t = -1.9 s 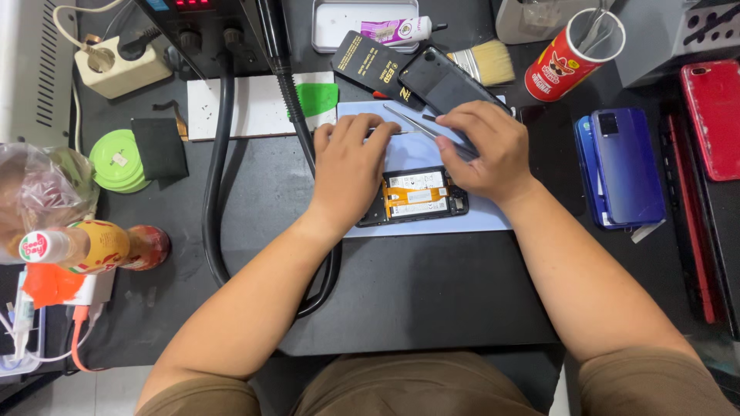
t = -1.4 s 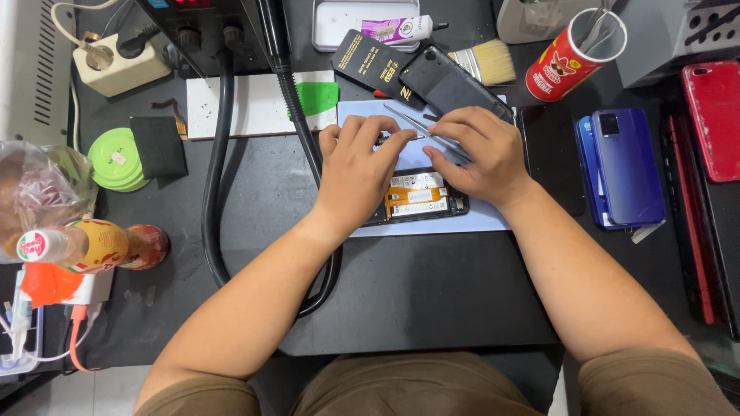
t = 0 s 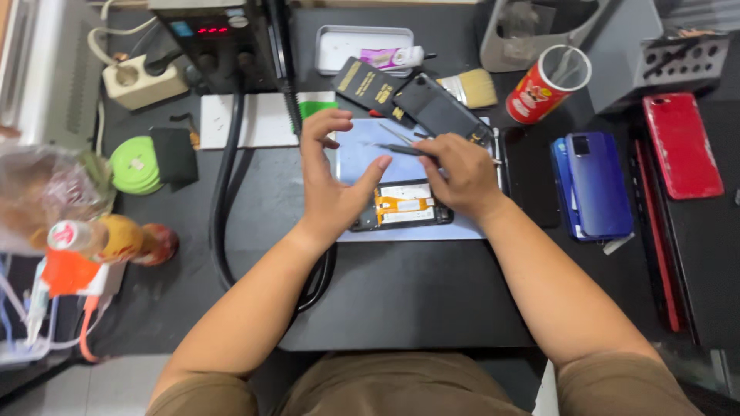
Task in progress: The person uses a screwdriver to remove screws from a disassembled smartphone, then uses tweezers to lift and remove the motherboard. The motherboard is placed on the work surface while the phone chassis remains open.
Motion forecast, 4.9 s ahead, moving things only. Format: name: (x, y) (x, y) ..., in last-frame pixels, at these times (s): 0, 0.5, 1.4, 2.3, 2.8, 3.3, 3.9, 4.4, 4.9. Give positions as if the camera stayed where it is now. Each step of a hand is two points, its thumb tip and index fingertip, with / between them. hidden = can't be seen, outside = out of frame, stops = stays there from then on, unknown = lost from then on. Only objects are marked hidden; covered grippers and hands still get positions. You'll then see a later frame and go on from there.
black screwdriver with red cap: (414, 151) (407, 143) (424, 138) (435, 139) (442, 117) (395, 150) (388, 159) (381, 159) (377, 158)
right hand: (420, 158)/(418, 146) (421, 151)/(418, 142) (426, 145)/(429, 129) (433, 147)/(439, 134) (439, 125)/(446, 109) (389, 166)/(413, 125) (383, 174)/(398, 144) (373, 176)/(385, 147) (376, 172)/(383, 145)

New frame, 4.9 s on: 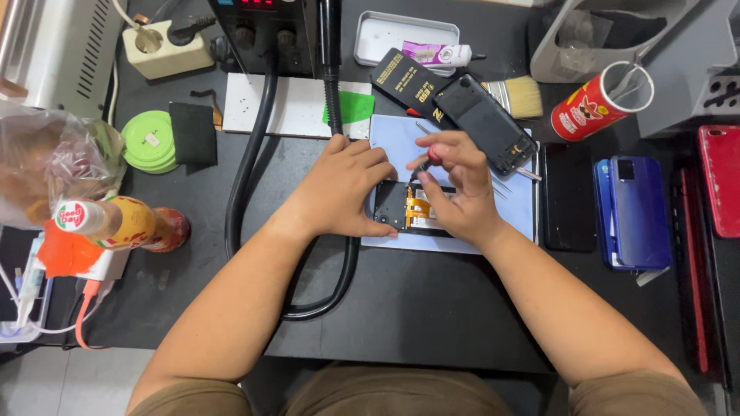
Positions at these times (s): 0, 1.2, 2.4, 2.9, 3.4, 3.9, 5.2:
black screwdriver with red cap: (424, 165) (431, 170) (426, 162) (423, 165) (440, 152) stops
left hand: (389, 237)/(388, 183) (399, 207)/(395, 181) (394, 195)/(395, 185) (394, 193)/(398, 183) (406, 192)/(401, 186) (402, 180)/(394, 175) (408, 191)/(400, 179)
right hand: (418, 179)/(437, 153) (428, 177)/(451, 158) (417, 178)/(439, 143) (420, 177)/(443, 142) (431, 165)/(466, 126) (429, 164)/(472, 124) (428, 165)/(475, 126)

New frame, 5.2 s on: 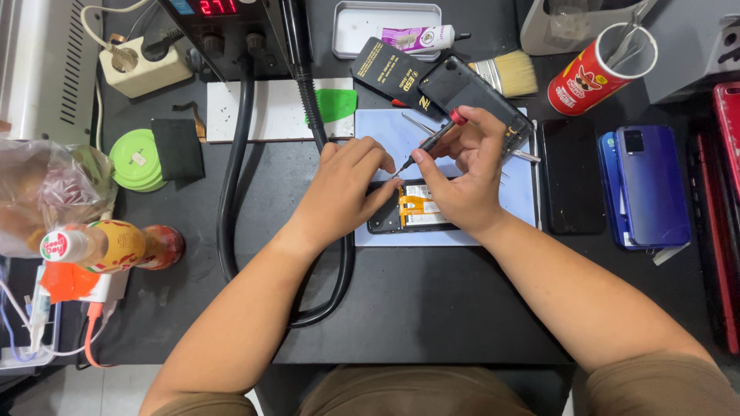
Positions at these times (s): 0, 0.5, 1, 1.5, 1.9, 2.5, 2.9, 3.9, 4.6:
black screwdriver with red cap: (429, 143) (429, 141) (429, 144) (433, 145) (443, 152) (419, 167) (402, 187) (415, 167) (410, 173)
left hand: (398, 185)/(388, 173) (394, 186)/(386, 178) (393, 189)/(386, 177) (399, 229)/(387, 172) (396, 237)/(389, 180) stops
right hand: (416, 156)/(459, 110) (414, 156)/(457, 111) (414, 158)/(457, 113) (418, 155)/(462, 114) (424, 162)/(461, 128) (404, 181)/(432, 148) (394, 198)/(409, 174) (416, 178)/(426, 158) (410, 182)/(416, 162)

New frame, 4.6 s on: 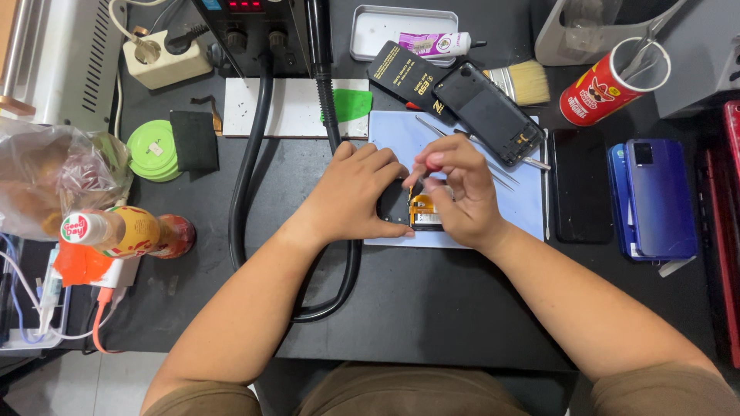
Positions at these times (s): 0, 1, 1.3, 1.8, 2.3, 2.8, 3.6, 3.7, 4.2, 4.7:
black screwdriver with red cap: (425, 176) (423, 178) (422, 178) (435, 167) (438, 164) (439, 165) (422, 193) (422, 198) (414, 205) (410, 197)
left hand: (407, 239)/(400, 180) (404, 227)/(404, 183) (400, 217)/(401, 194) (406, 207)/(400, 197) (408, 201)/(400, 191) (409, 222)/(404, 189) (402, 236)/(410, 189) (402, 235)/(409, 189) (403, 233)/(408, 190) (399, 223)/(404, 181)
right hand: (424, 185)/(432, 165) (424, 188)/(432, 166) (424, 185)/(430, 157) (436, 175)/(454, 143) (437, 171)/(459, 139) (436, 176)/(455, 144) (409, 201)/(429, 179) (409, 203)/(427, 186) (403, 220)/(413, 201) (399, 213)/(407, 188)

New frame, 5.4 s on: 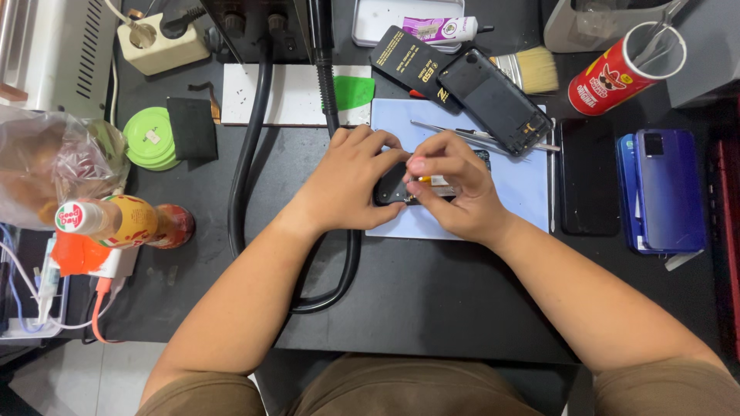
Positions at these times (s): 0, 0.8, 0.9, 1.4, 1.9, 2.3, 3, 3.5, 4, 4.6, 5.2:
black screwdriver with red cap: (413, 177) (420, 180) (422, 177) (424, 178) (420, 177) (419, 173) (448, 156) (449, 151) (450, 152) (450, 147) (453, 140)
metal tweezers: (466, 135) (438, 128) stops
left hand: (398, 209)/(406, 161) (397, 211)/(406, 161) (397, 212)/(406, 162) (397, 211)/(407, 160) (397, 212)/(407, 164) (398, 211)/(406, 164) (401, 206)/(399, 197) (403, 206)/(401, 202) (404, 195)/(402, 188) (402, 177)/(400, 165) (405, 177)/(402, 167)
right hand: (410, 187)/(414, 168) (429, 181)/(434, 162) (427, 183)/(433, 162) (428, 183)/(437, 162) (423, 184)/(428, 161) (420, 185)/(423, 152) (446, 163)/(476, 124) (447, 159)/(478, 120) (446, 159)/(479, 121) (445, 155)/(482, 116) (443, 154)/(485, 117)

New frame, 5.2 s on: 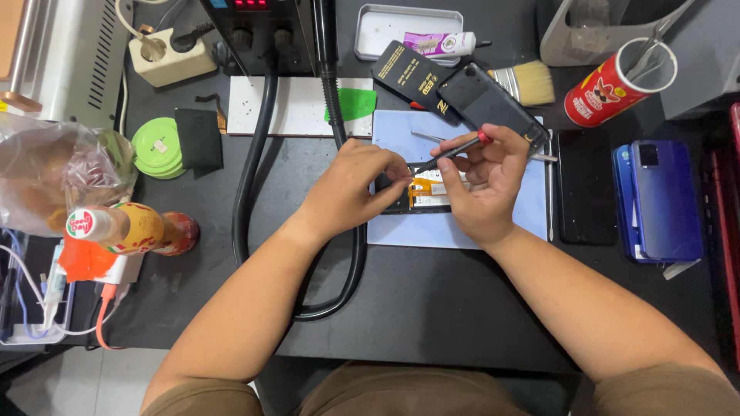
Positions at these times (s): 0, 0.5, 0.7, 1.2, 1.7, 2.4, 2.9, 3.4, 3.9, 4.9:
black screwdriver with red cap: (452, 151) (453, 154) (452, 155) (453, 155) (454, 155) (453, 157) (442, 154) (433, 156) (424, 162) (420, 167)
opened smartphone with orange flex cable: (431, 188) (431, 190) (429, 190) (429, 190) (428, 191) (438, 199) (452, 203) stops
left hand: (406, 186)/(403, 177) (403, 188)/(401, 176) (406, 191)/(401, 175) (405, 188)/(398, 178) (407, 198)/(400, 172) (404, 233)/(406, 137) stops
right hand: (442, 165)/(483, 129) (441, 166)/(484, 133) (441, 166)/(483, 135) (441, 166)/(486, 135) (442, 166)/(486, 135) (443, 167)/(485, 142) (437, 162)/(468, 134) (427, 163)/(452, 132) (425, 169)/(437, 135) (416, 177)/(423, 156)

